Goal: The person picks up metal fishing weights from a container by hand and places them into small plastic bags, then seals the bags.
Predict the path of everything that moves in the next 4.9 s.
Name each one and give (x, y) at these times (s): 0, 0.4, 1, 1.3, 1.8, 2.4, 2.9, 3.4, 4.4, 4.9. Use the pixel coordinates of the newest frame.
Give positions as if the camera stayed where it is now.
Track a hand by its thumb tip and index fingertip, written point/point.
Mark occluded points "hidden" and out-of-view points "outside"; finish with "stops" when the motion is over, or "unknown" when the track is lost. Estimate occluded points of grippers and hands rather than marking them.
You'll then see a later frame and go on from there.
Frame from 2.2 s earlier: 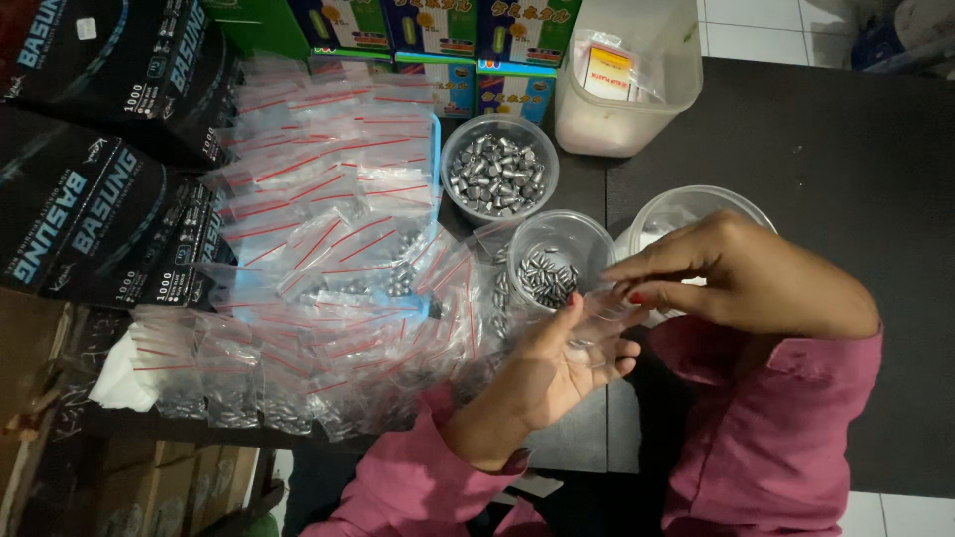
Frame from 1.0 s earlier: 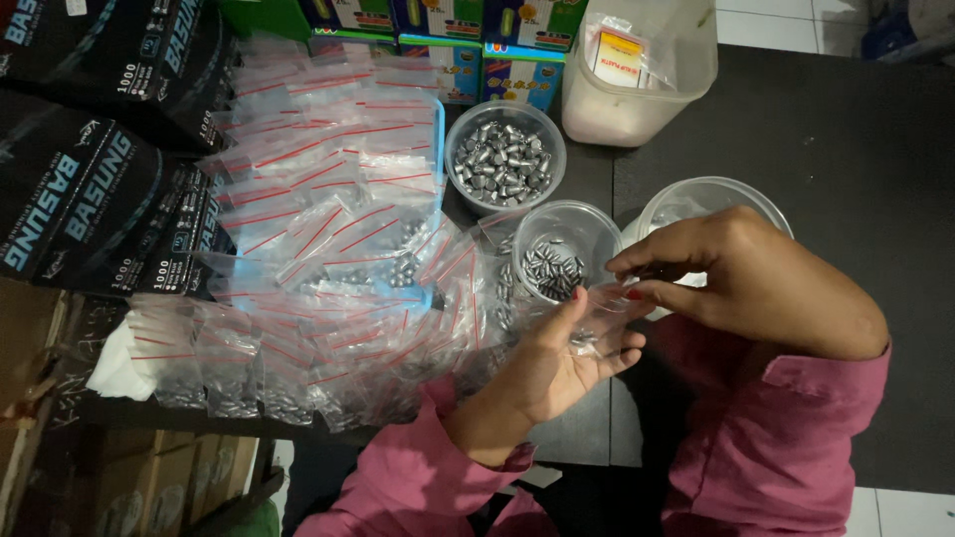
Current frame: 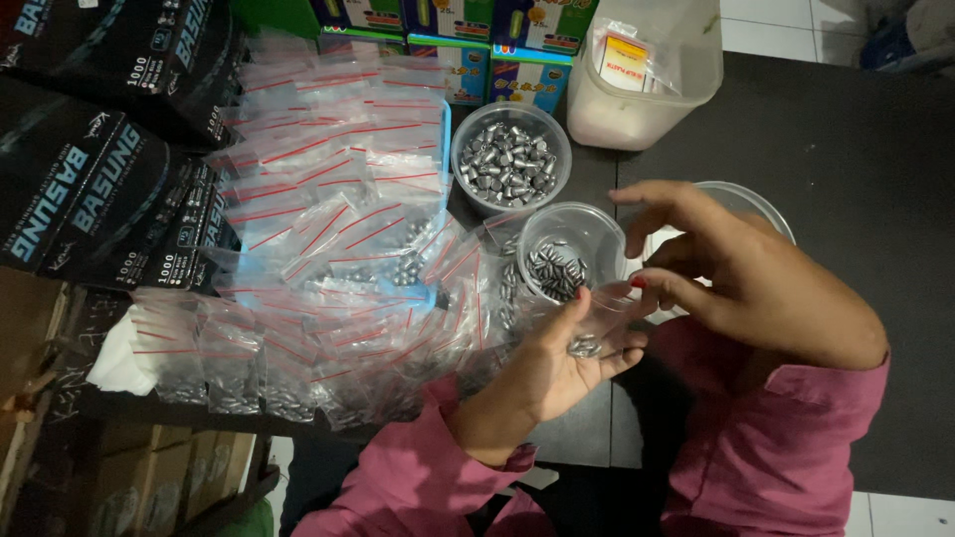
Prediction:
small clear zip bag with red stripe: (600, 322) (597, 323) (587, 319) (485, 268) (505, 269) (554, 289) (555, 286) (554, 289) (551, 281) (546, 276)
left hand: (584, 293)/(628, 290) (584, 294)/(623, 291) (571, 284)/(617, 285) (445, 235)/(490, 219) (473, 239)/(515, 227) (536, 271)/(572, 260) (533, 269)/(572, 257) (525, 261)/(570, 259) (529, 323)/(587, 241) (539, 305)/(565, 243)
right hand: (643, 281)/(610, 199) (631, 309)/(593, 224) (629, 270)/(598, 224) (574, 277)/(561, 245) (569, 265)/(566, 264) (595, 250)/(575, 238) (590, 255)/(570, 245) (593, 250)/(574, 243) (613, 243)/(584, 242) (605, 238)/(581, 235)

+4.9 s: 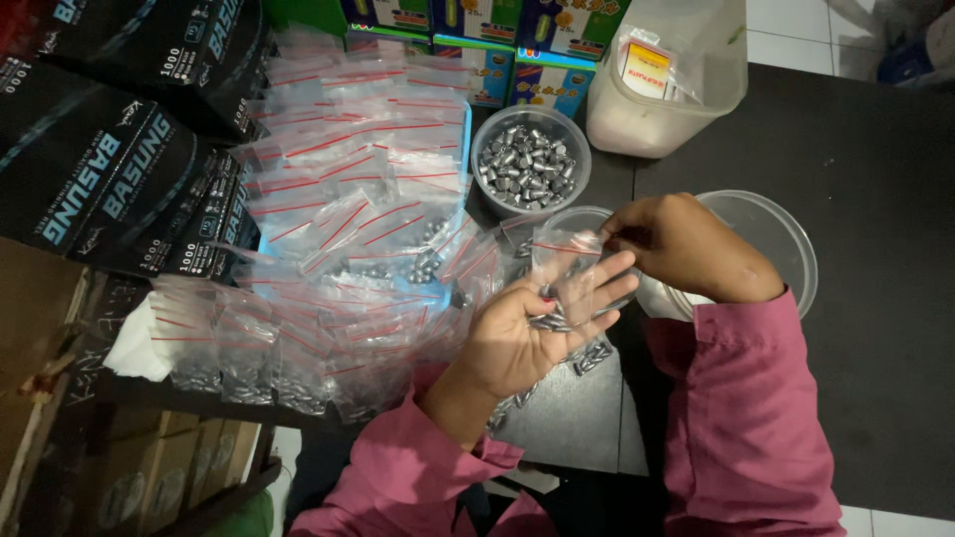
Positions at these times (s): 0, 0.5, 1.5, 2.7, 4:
left hand: (556, 308)/(584, 247) (557, 294)/(569, 221) (552, 299)/(557, 218) (547, 347)/(580, 225) (558, 307)/(594, 248)

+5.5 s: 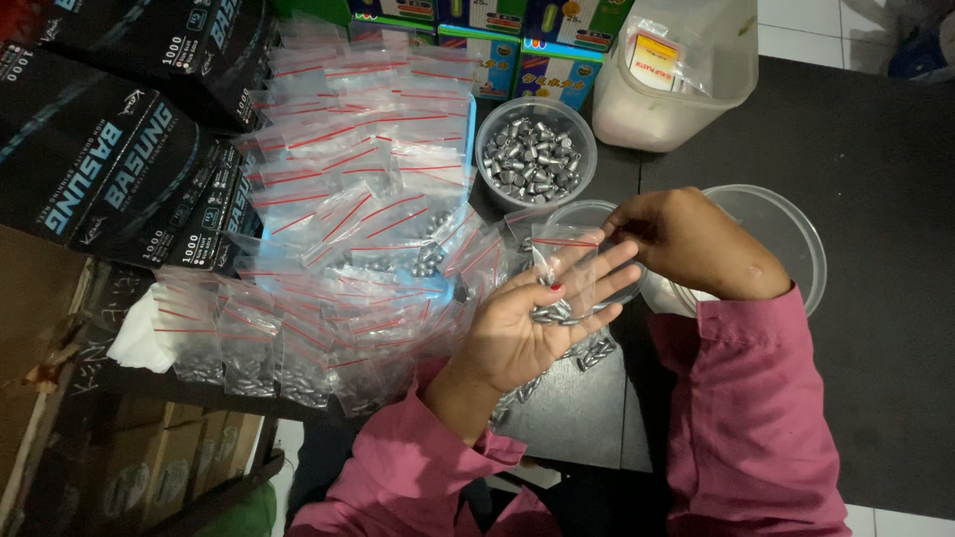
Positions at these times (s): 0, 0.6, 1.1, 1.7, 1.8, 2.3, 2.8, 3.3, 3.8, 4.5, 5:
small clear zip bag with red stripe: (563, 274) (568, 276) (569, 274) (541, 283) (543, 283) (563, 294) (572, 321) (558, 316) (487, 252) hidden hidden
left hand: (567, 299)/(596, 239) (557, 335)/(598, 241) (577, 338)/(601, 237) (568, 280)/(572, 271) (569, 280)/(570, 269) (565, 286)/(574, 270) (562, 305)/(555, 307) (536, 287)/(536, 283) (483, 256)/(481, 210) (500, 257)/(500, 221) (514, 265)/(522, 243)
right hand: (626, 241)/(601, 240) (625, 234)/(601, 237) (620, 235)/(601, 237) (608, 255)/(597, 249) (602, 257)/(594, 243) (585, 302)/(580, 293) (586, 303)/(598, 300) (563, 290)/(562, 289) (643, 241)/(639, 224) (686, 252)/(689, 236) (730, 210)/(729, 214)

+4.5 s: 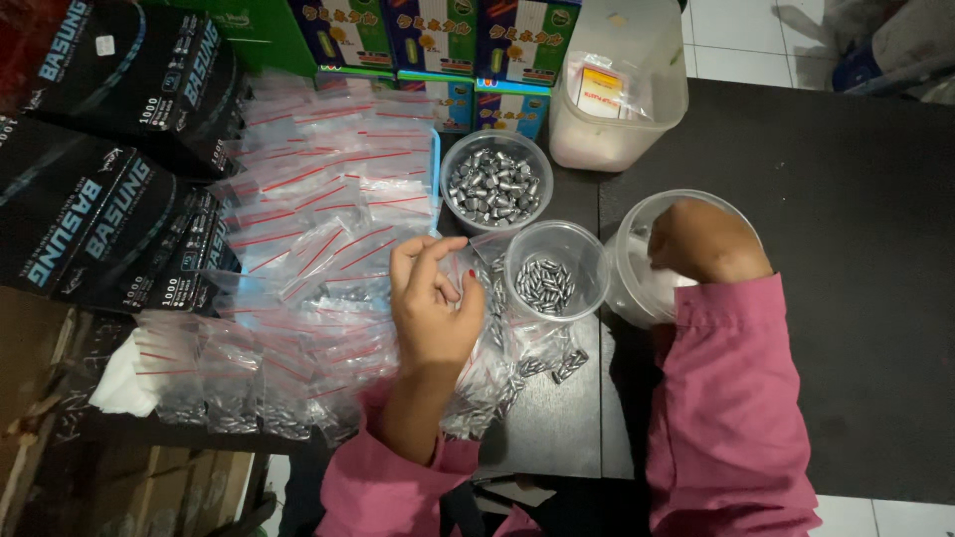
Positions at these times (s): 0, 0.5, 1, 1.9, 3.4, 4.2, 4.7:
small clear zip bag with red stripe: hidden (660, 260) (509, 300) (521, 302) (492, 294) (541, 315) (556, 319)
pinch of small metal fishing weights: hidden hidden hidden hidden hidden (577, 253) (585, 276)
left hand: (467, 278)/(462, 245) (476, 285)/(481, 264) (494, 299)/(514, 281) (513, 328)/(533, 267) (451, 267)/(522, 260) (522, 292)/(567, 288) (532, 296)/(581, 293)
right hand: (646, 262)/(649, 247) (668, 221)/(667, 224) (522, 326)/(514, 301) (532, 312)/(533, 309) (529, 301)/(535, 285) (585, 260)/(570, 245) (580, 290)/(565, 277)

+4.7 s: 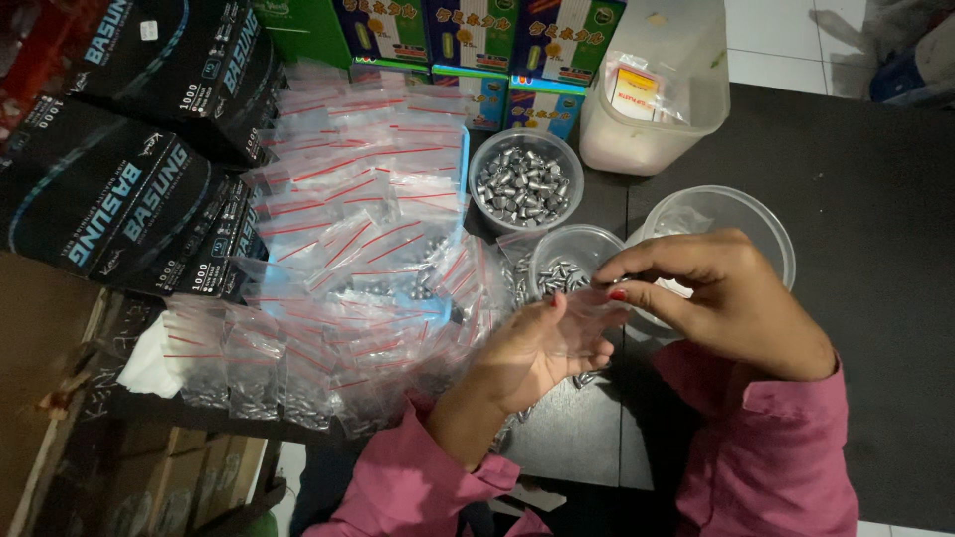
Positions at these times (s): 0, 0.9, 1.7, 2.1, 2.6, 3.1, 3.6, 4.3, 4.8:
small clear zip bag with red stripe: (583, 322) (578, 323) (577, 322) (576, 322) (578, 322) (577, 321) (575, 322) (509, 286) (530, 292)
left hand: (560, 299)/(609, 298) (556, 299)/(607, 296) (555, 297)/(604, 298) (557, 296)/(605, 296) (557, 298)/(599, 297) (555, 303)/(593, 298) (552, 298)/(598, 292) (470, 260)/(523, 247) (500, 265)/(547, 256)
right hand: (615, 294)/(600, 280) (613, 293)/(590, 278) (616, 287)/(594, 268) (614, 283)/(602, 273) (631, 288)/(591, 269) (626, 292)/(581, 278) (608, 288)/(570, 259) (565, 309)/(558, 278) (554, 296)/(557, 297)

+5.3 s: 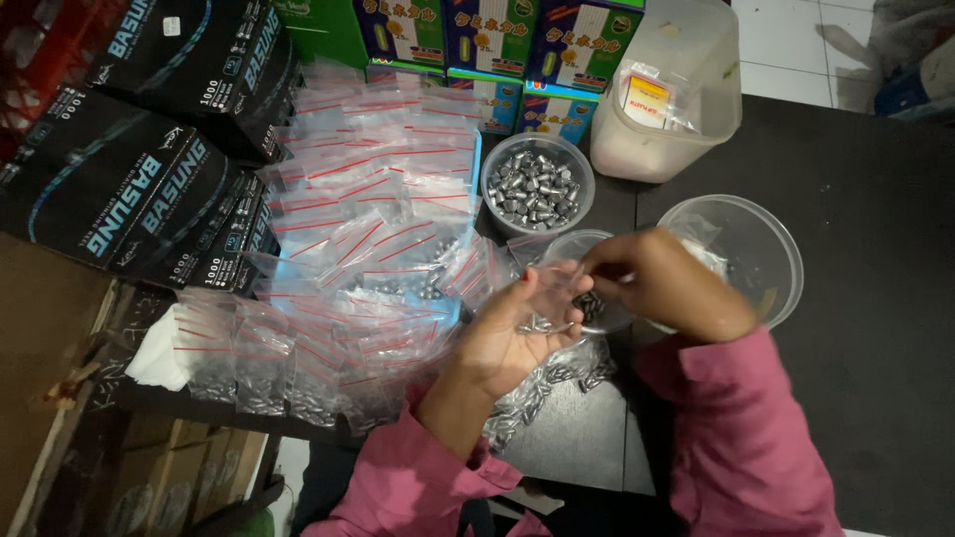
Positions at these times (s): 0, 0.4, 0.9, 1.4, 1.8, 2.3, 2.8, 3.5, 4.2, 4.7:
small clear zip bag with red stripe: (549, 300) (570, 314) (574, 315) (572, 314) (572, 315) (546, 300) (545, 300) (563, 327) (501, 301) hidden
pinch of small metal fishing weights: hidden (620, 256) (602, 273) (596, 276) (590, 280) hidden hidden hidden hidden hidden
left hand: (525, 269)/(570, 264) (556, 291)/(597, 291) (558, 293)/(593, 299) (553, 292)/(591, 292) (548, 294)/(586, 293) (548, 288)/(563, 271) (553, 290)/(551, 283) (557, 308)/(557, 310) (507, 275)/(509, 274) (504, 285)/(518, 258)
right hand: (587, 288)/(575, 277) (626, 271)/(629, 263) (607, 285)/(609, 285) (604, 289)/(604, 289) (602, 294)/(597, 288) (602, 285)/(593, 280) (567, 302)/(574, 299) (569, 309)/(573, 308) (585, 260)/(582, 252) (701, 285)/(706, 248)

